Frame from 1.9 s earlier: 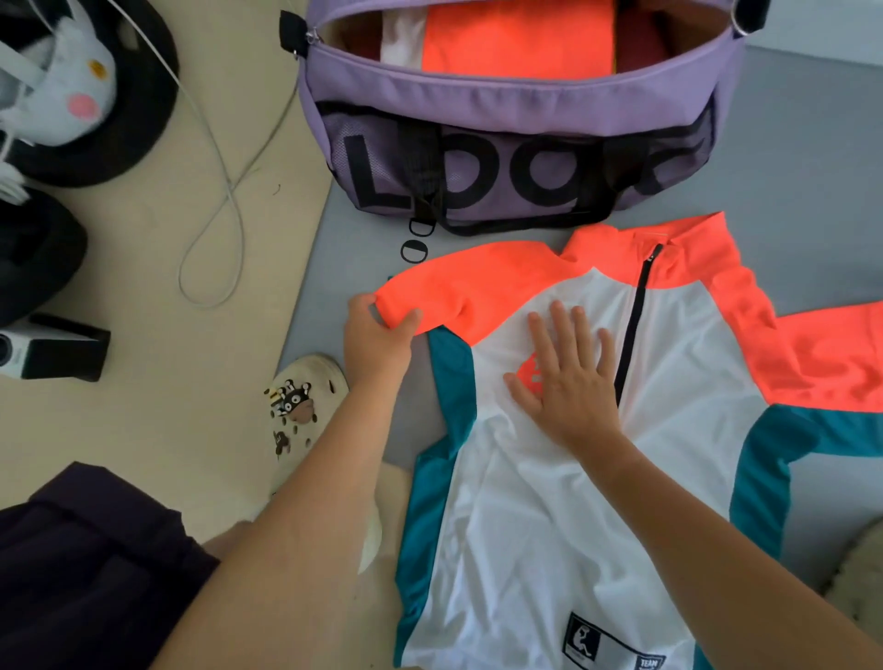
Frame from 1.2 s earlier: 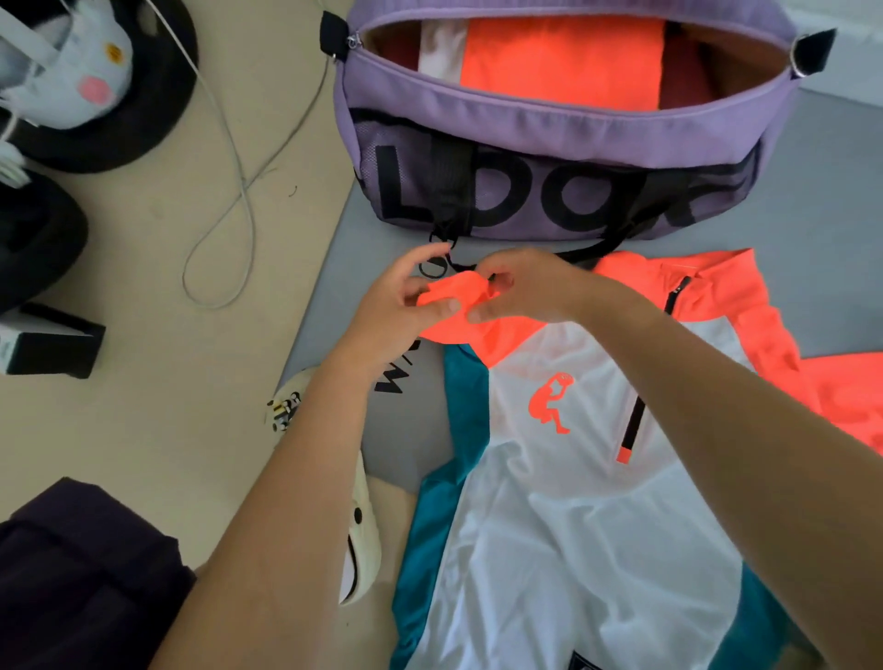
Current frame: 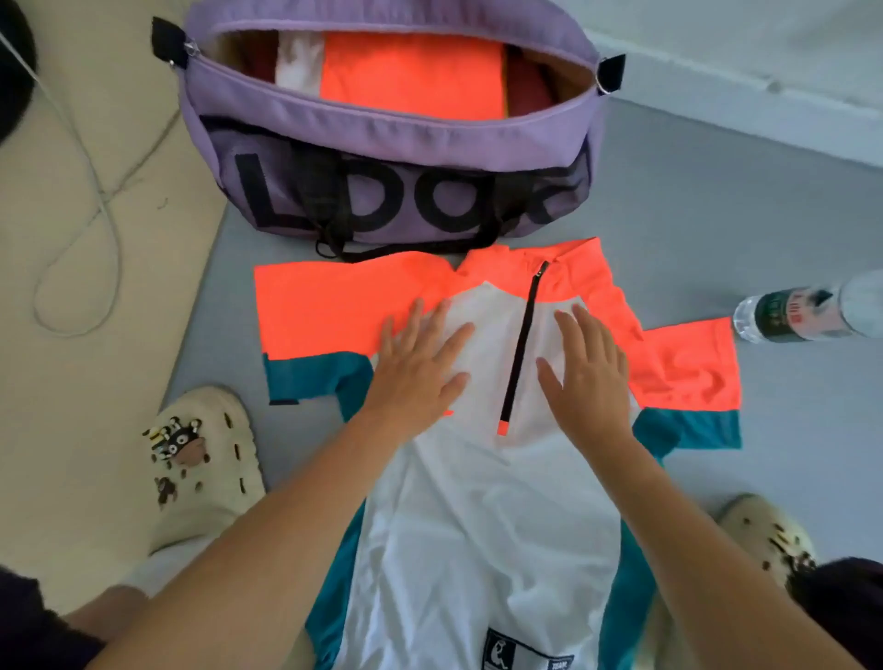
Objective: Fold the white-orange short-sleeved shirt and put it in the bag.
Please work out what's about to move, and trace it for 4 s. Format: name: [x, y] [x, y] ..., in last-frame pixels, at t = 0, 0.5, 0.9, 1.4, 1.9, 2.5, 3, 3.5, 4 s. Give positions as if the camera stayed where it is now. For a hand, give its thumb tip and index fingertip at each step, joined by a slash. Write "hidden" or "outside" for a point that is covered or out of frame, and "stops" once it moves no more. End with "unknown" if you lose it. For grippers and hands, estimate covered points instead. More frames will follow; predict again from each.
white-orange short-sleeved shirt: [494, 463] [514, 463] [524, 472] [526, 464] [525, 443] [520, 456] [532, 471] [515, 483] [515, 478]
left hand: [459, 376]/[464, 327] [542, 386]/[542, 336] [549, 381]/[551, 330] [523, 264]/[490, 290] [494, 232]/[496, 211] [532, 357]/[527, 304] [477, 388]/[459, 362] [376, 379]/[371, 400] [350, 368]/[348, 391]
right hand: [545, 362]/[566, 319] [644, 359]/[650, 356] [713, 377]/[739, 369] [602, 295]/[630, 309] [636, 277]/[642, 273] [694, 378]/[711, 372] [673, 437]/[706, 443] [667, 442]/[685, 470] [696, 438]/[705, 473]

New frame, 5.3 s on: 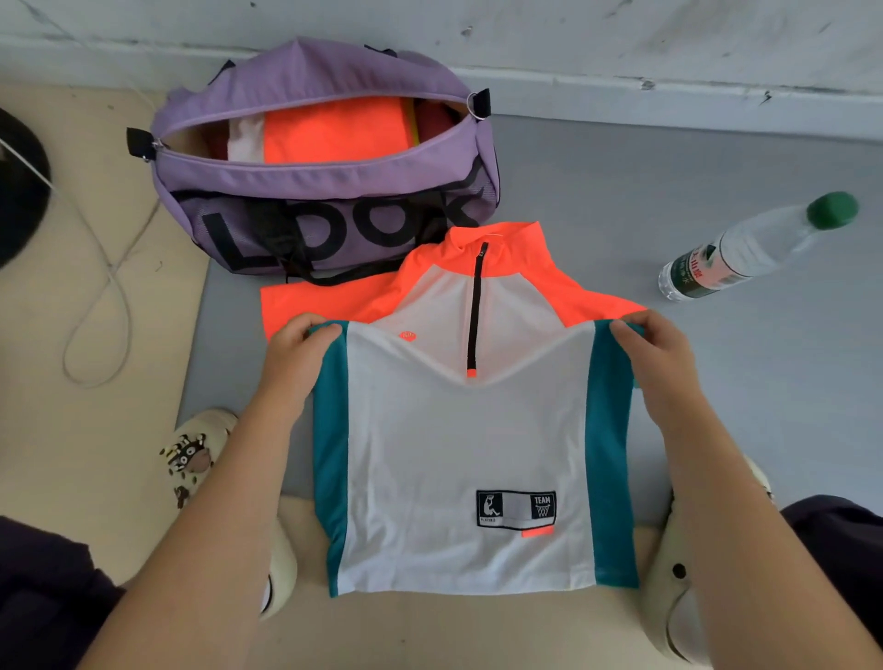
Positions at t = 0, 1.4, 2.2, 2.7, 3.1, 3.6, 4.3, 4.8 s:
white-orange short-sleeved shirt: [469, 407] [477, 452] [485, 435] [468, 294] [474, 400] [470, 404] [470, 409] [466, 401]
left hand: [338, 326]/[337, 334] [413, 358]/[400, 354] [379, 297]/[303, 305] [363, 316]/[314, 321] [401, 458]/[362, 488] [390, 442]/[379, 399] [324, 362]/[295, 349] [360, 289]/[337, 318]
right hand: [614, 327]/[613, 331] [560, 372]/[575, 356] [614, 335]/[689, 312] [645, 321]/[665, 307] [561, 472]/[574, 483] [553, 451]/[566, 410] [493, 398]/[515, 350] [443, 362]/[474, 305]

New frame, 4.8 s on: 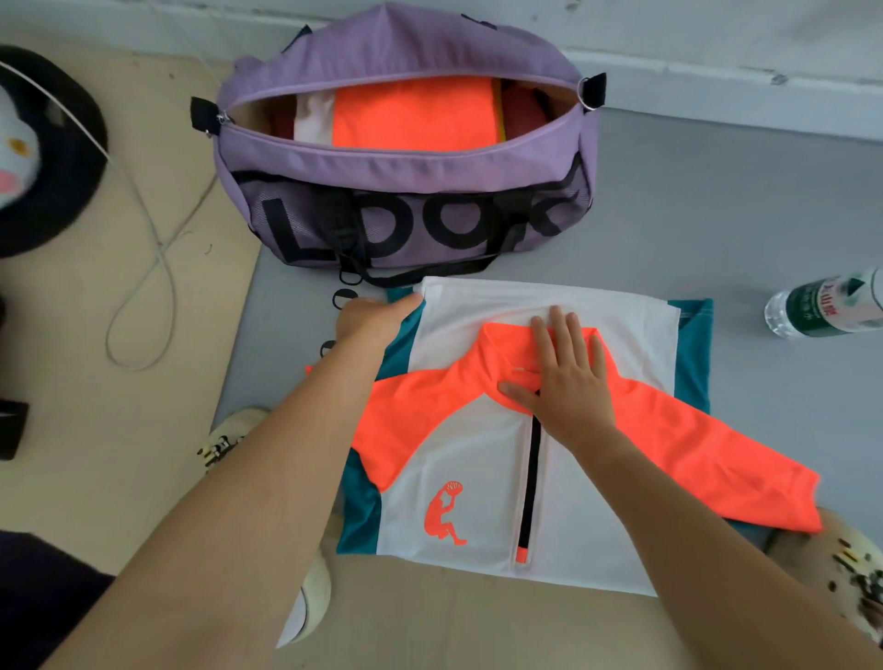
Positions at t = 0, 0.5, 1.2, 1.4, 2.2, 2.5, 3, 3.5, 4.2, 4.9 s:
white-orange short-sleeved shirt: [527, 428] [529, 425] [532, 426] [534, 425] [529, 407] [515, 405] [516, 407] [520, 408] [521, 413] [516, 400]
left hand: [418, 292]/[392, 321] [465, 335]/[454, 306] [484, 372]/[464, 366] [479, 358]/[459, 376] [509, 349]/[505, 324] [582, 454]/[577, 390] [595, 470]/[575, 389] [604, 473]/[582, 385] [606, 480]/[584, 388] [627, 405]/[630, 343]
right hand: [504, 381]/[543, 320] [522, 373]/[570, 310] [596, 391]/[616, 387] [599, 381]/[624, 398] [612, 353]/[639, 353] [730, 398]/[742, 399] [714, 467]/[741, 519] [669, 513]/[703, 537] [746, 417]/[774, 394] [782, 380]/[798, 384]

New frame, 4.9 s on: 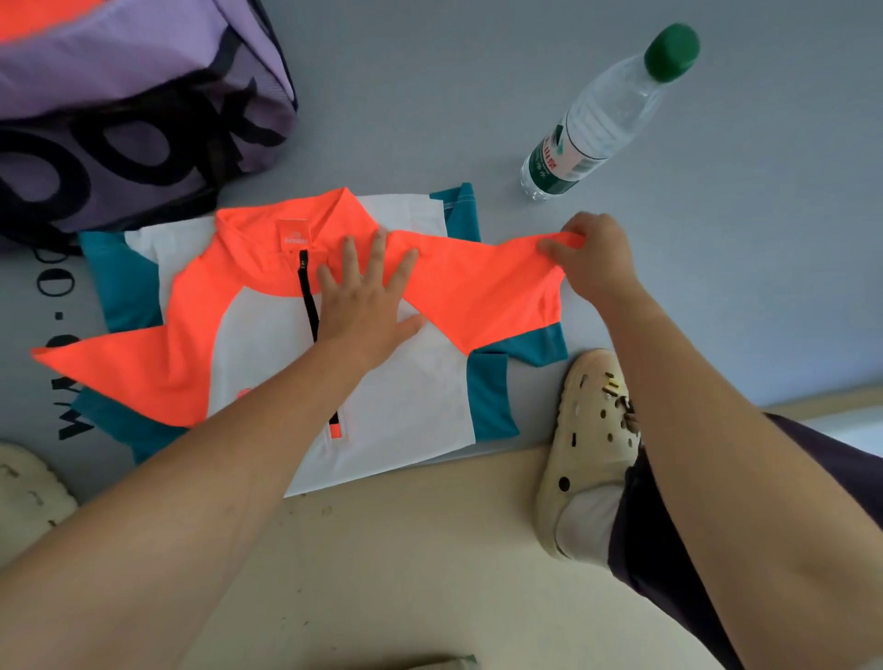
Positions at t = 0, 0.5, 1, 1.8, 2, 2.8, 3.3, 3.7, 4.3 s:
white-orange short-sleeved shirt: [306, 338] [337, 345] [319, 341] [309, 342] [315, 344] [318, 342] [295, 353] [319, 343] [323, 341]
left hand: [420, 310]/[407, 246] [181, 357]/[148, 328] [109, 375]/[49, 400] [182, 432]/[149, 466] [183, 460]/[146, 473] [88, 356]/[72, 381] [200, 371]/[198, 386] [221, 337]/[224, 294] [210, 383]/[184, 405]
right hand: [545, 244]/[561, 244] [270, 351]/[284, 288] [218, 364]/[242, 290] [208, 359]/[230, 286] [207, 358]/[229, 288] [220, 362]/[232, 290] [263, 324]/[276, 382] [295, 396]/[311, 399] [295, 334]/[305, 336]

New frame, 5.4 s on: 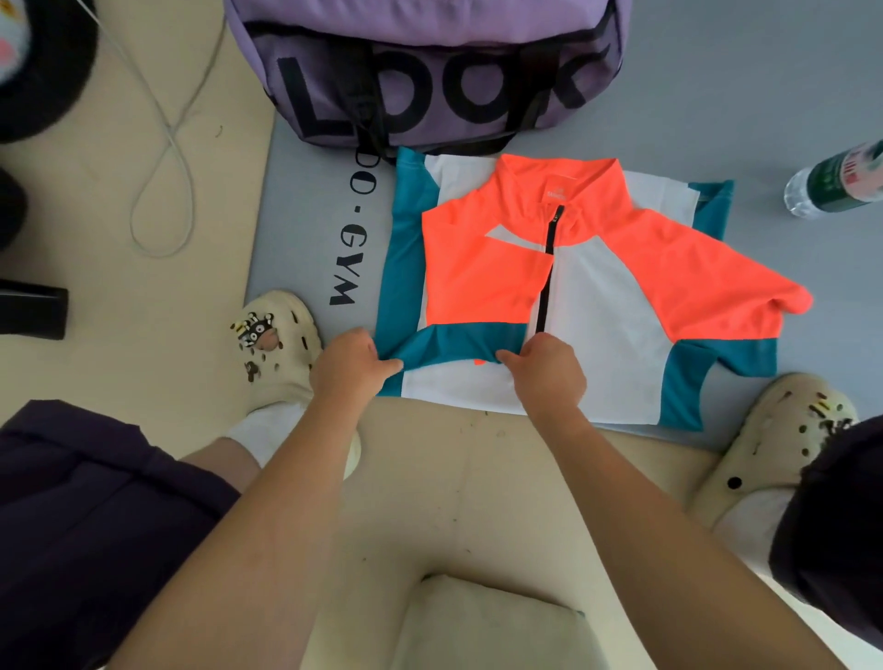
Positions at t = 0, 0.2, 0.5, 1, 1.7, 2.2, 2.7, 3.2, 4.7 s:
left hand: [396, 357]/[372, 362] [405, 360]/[402, 392] [403, 358]/[404, 374] [425, 327]/[416, 338] [549, 313]/[554, 276] [628, 337]/[626, 301] [703, 361]/[663, 323] [595, 332]/[583, 344] [553, 341]/[543, 331]
right hand: [505, 350]/[525, 363] [503, 354]/[518, 368] [501, 357]/[514, 369] [504, 330]/[522, 295] [773, 288]/[788, 271] [764, 298]/[774, 286] [736, 301]/[727, 270] [649, 247]/[649, 254] [650, 386]/[687, 393]

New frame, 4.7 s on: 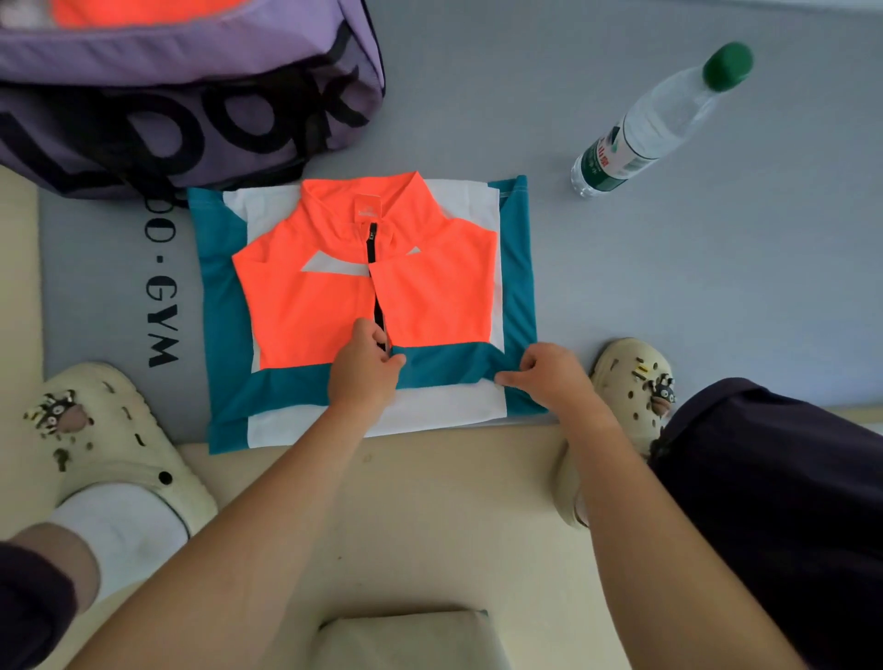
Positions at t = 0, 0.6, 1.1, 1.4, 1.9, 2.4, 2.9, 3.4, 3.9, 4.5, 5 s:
white-orange short-sleeved shirt: [370, 307] [367, 309] [355, 305] [350, 302] [282, 313] [281, 321] [380, 320] [399, 284] [399, 277] [396, 298] [400, 326]
left hand: [397, 352]/[382, 344] [479, 356]/[475, 366] [463, 348]/[457, 357] [458, 329]/[441, 322] [266, 334]/[254, 335] [234, 360]/[228, 379] [289, 308]/[275, 321] [342, 333]/[330, 337] [337, 289]/[314, 244] [356, 262]/[338, 196] [406, 248]/[397, 203]
right hand: [497, 374]/[528, 374] [510, 368]/[513, 375] [498, 270]/[499, 300] [468, 246]/[476, 242] [223, 237]/[253, 237] [329, 327]/[349, 345] [405, 257]/[406, 246] [445, 286]/[460, 260] [503, 272]/[532, 237] [389, 266]/[417, 219] [464, 247]/[479, 218]

